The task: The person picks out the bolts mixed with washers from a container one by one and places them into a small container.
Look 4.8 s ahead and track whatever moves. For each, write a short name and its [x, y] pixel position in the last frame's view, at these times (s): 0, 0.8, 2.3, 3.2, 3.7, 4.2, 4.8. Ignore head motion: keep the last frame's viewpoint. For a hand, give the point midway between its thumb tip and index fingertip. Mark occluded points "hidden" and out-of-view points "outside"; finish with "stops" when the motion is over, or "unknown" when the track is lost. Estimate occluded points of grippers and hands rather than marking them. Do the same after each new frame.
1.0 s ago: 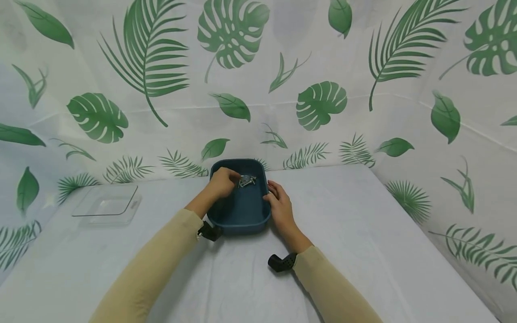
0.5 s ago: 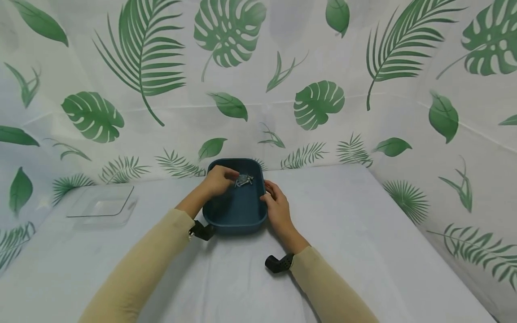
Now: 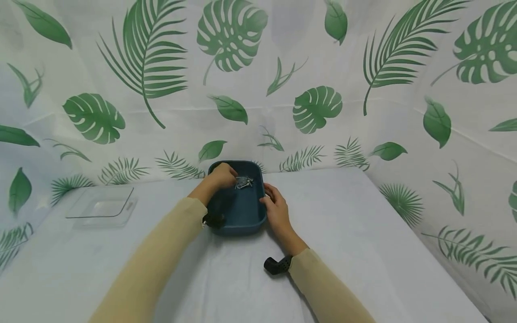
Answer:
small silver bolt: hidden hidden [241, 179] [226, 172] [193, 178] [147, 181] [120, 187]
left hand: [245, 177] [246, 185] [249, 177] [239, 170] [204, 177] [162, 181] [135, 188]

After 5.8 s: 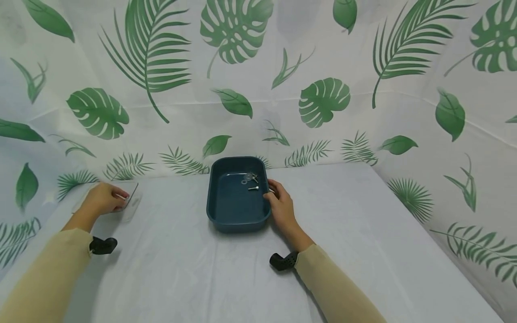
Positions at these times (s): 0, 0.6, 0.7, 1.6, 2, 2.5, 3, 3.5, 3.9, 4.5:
left hand: [137, 201] [136, 202] [136, 201] [195, 165] [231, 169] [259, 168] [264, 175] [266, 192] [265, 190] [264, 186]

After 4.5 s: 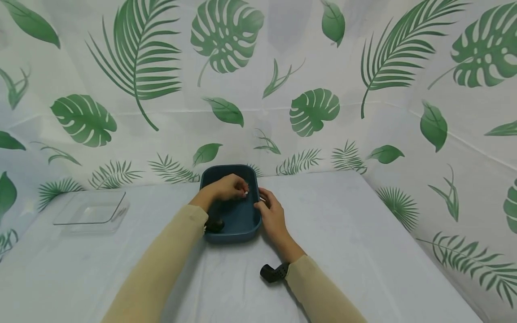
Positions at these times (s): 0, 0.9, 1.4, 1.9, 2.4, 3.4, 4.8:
small silver bolt: [246, 194] [247, 189] [238, 187] [225, 184] [206, 183] [146, 197] [113, 203]
left hand: [256, 194] [255, 189] [248, 185] [235, 182] [217, 181] [160, 194] [127, 204]

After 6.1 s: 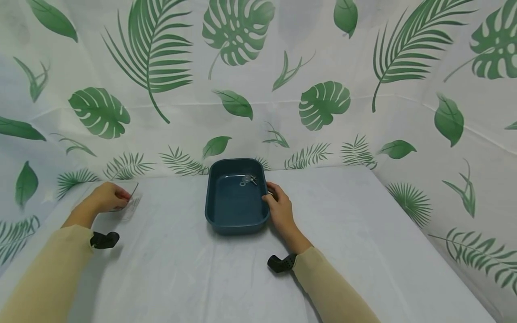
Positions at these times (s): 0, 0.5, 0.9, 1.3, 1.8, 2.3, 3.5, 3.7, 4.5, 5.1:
left hand: [139, 202] [147, 172] [182, 160] [214, 158] [248, 157] [259, 165] [264, 183] [263, 184] [265, 182] [255, 181]

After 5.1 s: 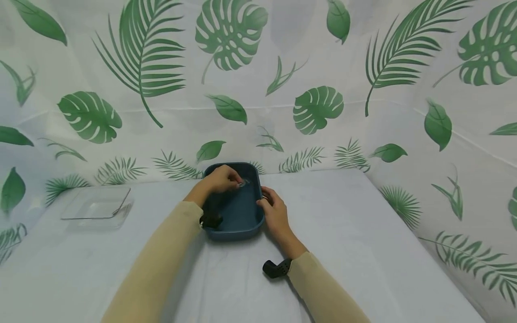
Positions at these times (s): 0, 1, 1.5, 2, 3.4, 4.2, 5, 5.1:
small silver bolt: [240, 184] [224, 183] [197, 184] [173, 184] [109, 197] [112, 205] stops
left hand: [249, 184] [234, 183] [209, 183] [185, 183] [125, 195] [125, 204] [123, 203] [122, 200]

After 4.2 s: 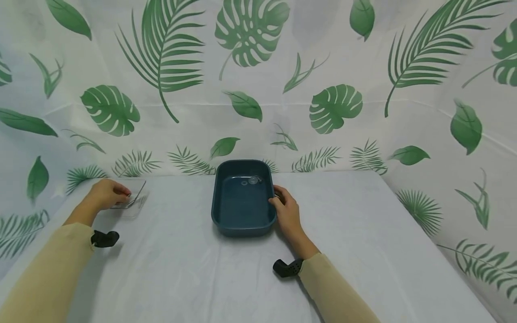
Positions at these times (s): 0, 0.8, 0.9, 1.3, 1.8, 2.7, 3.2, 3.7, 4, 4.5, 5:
left hand: [141, 197] [138, 196] [137, 193] [159, 170] [214, 160] [268, 164] [271, 172] [269, 178] stops

